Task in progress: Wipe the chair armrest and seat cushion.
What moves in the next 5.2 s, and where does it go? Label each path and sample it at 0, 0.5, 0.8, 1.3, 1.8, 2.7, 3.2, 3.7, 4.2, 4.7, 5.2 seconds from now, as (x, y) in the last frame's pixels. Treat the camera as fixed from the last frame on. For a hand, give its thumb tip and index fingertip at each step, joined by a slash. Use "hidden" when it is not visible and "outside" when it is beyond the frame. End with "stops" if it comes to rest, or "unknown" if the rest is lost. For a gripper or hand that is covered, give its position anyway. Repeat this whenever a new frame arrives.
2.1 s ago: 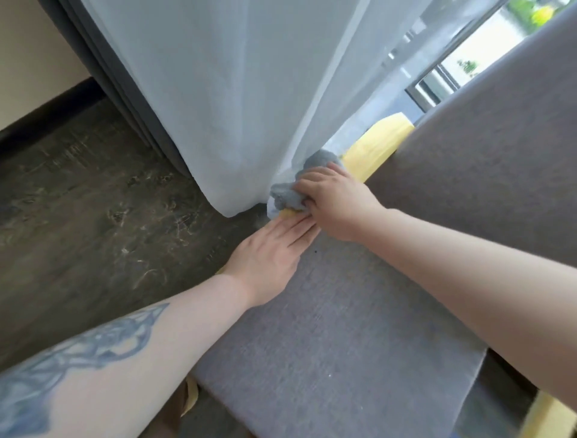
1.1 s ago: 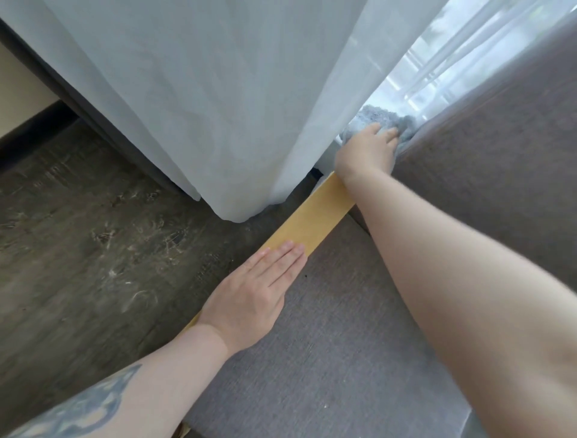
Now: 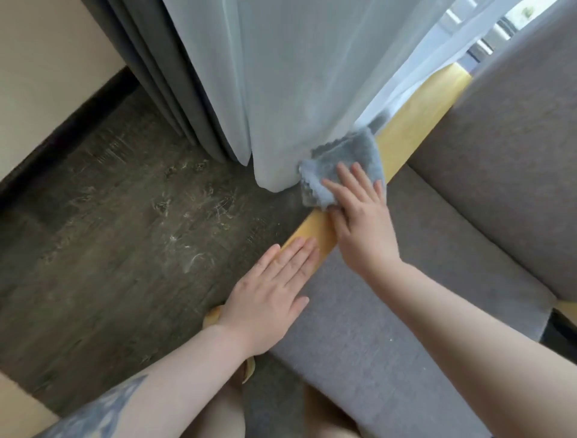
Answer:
light blue cleaning cloth: (341, 169) (285, 237) (257, 303) (249, 351) (292, 313) (296, 325) (352, 241) (357, 334) (362, 301) (342, 318) (356, 321)
left hand: (306, 293)/(311, 249) (267, 310)/(287, 288) (261, 246)/(278, 224) (314, 281)/(332, 242) (298, 288)/(319, 258) (288, 286)/(312, 262) (293, 285)/(305, 249) (311, 281)/(330, 243) (331, 246)/(359, 216) stops
right hand: (333, 205)/(322, 182) (291, 275)/(276, 246) (235, 352)/(228, 316) (232, 396)/(257, 358) (271, 327)/(277, 302) (280, 343)/(281, 317) (327, 260)/(346, 234) (377, 359)/(382, 332) (344, 338)/(343, 312) (342, 362)/(334, 335) (349, 363)/(344, 331)

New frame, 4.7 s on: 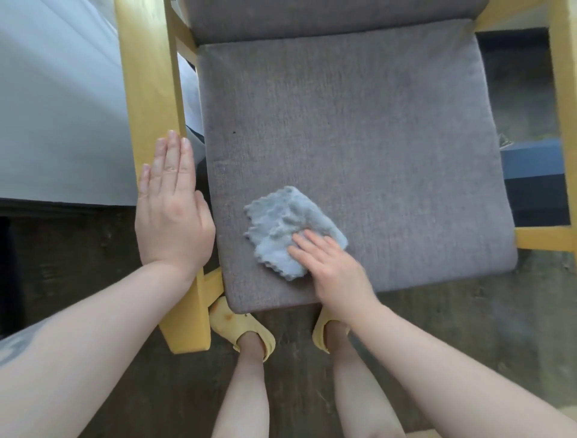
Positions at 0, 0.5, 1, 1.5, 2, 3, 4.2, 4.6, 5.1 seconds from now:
light blue cleaning cloth: (290, 229) (304, 221) (296, 201) (275, 176) (251, 186) (319, 225) (381, 210) (482, 209) (443, 140)
left hand: (188, 190)/(176, 140) (189, 190)/(179, 140) (193, 189)/(175, 140) (188, 182)/(166, 140) (187, 180)/(166, 139) (188, 181)/(165, 137) (329, 232)/(311, 195) (330, 232)/(313, 196) (316, 193)/(293, 156)
right hand: (319, 263)/(298, 248) (325, 257)/(304, 237) (317, 235)/(292, 215) (302, 205)/(275, 195) (279, 200)/(254, 198) (345, 242)/(322, 236) (382, 249)/(365, 225) (453, 243)/(456, 210) (416, 167)/(417, 136)

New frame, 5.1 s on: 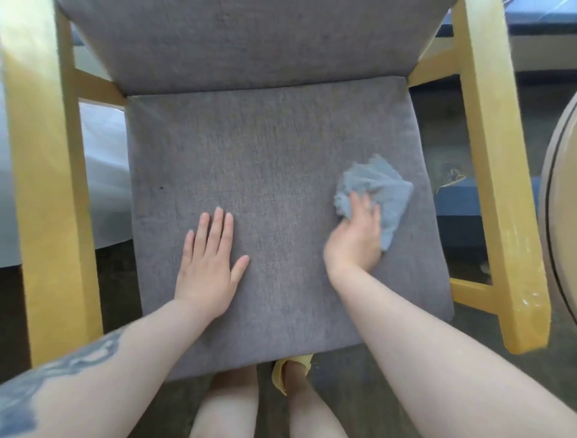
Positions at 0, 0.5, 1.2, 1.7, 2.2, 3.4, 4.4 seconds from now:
light blue cleaning cloth: (375, 197) (436, 215) (195, 136) (182, 191) (440, 261) (545, 307) (555, 286)
left hand: (246, 252)/(223, 213) (247, 230)/(188, 179) (214, 212)/(159, 185) (192, 231)/(149, 197) (340, 258)/(338, 211) (510, 252)/(517, 220) (456, 114)/(519, 74)
right hand: (350, 222)/(351, 191) (412, 233)/(423, 208) (226, 165)/(190, 150) (199, 228)/(178, 210) (437, 313)/(438, 266) (531, 352)/(515, 302) (520, 308)/(532, 268)

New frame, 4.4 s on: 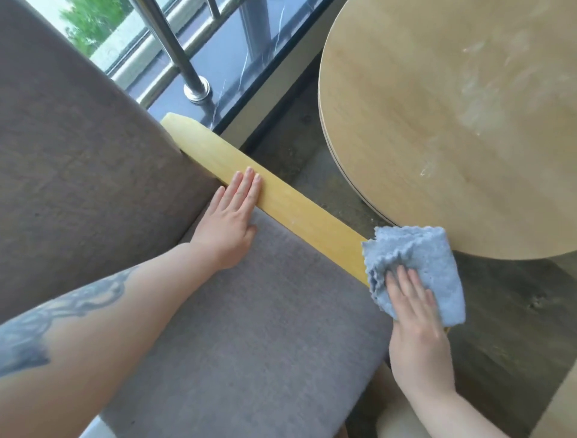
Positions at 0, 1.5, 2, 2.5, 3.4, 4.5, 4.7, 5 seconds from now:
light blue cleaning cloth: (414, 271) (411, 273) (440, 300) (374, 249) (320, 197) (222, 148) (227, 147) (177, 119)
right hand: (405, 312)/(391, 270) (389, 300)/(395, 265) (412, 313)/(434, 284) (344, 267)/(358, 236) (298, 225)/(309, 190) (228, 184)/(217, 159) (233, 175)/(220, 148) (205, 137)/(178, 106)

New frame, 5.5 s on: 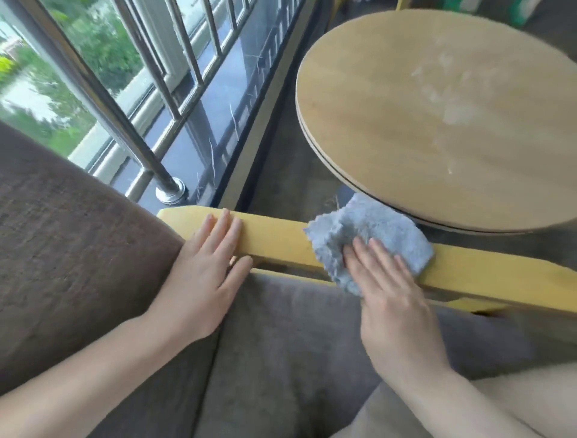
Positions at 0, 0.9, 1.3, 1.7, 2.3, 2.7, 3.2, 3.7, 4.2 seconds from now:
light blue cleaning cloth: (368, 242) (324, 229) (399, 234) (452, 237) (484, 263) (483, 258) (402, 233) (451, 258) (525, 279)
left hand: (252, 255)/(238, 207) (280, 213)/(282, 195) (292, 211)/(289, 191) (344, 222)/(342, 193) (342, 219)/(336, 195) stops
right hand: (376, 294)/(350, 248) (315, 274)/(312, 233) (387, 273)/(385, 234) (435, 271)/(431, 234) (463, 309)/(461, 267) (473, 304)/(461, 262) (398, 244)/(392, 233) (449, 300)/(435, 264) (517, 311)/(504, 283)

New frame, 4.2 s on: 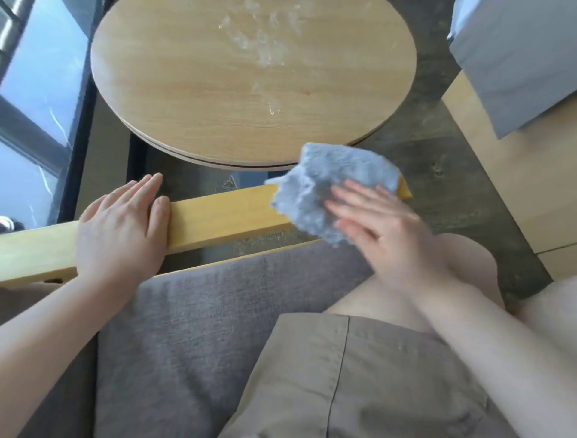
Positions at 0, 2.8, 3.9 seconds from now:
light blue cleaning cloth: (334, 188) (346, 188) (353, 179)
left hand: (159, 194)/(158, 174) (109, 265)/(88, 235) (217, 258)/(205, 202)
right hand: (333, 220)/(324, 199) (299, 237)/(325, 194) (332, 213)/(349, 171)

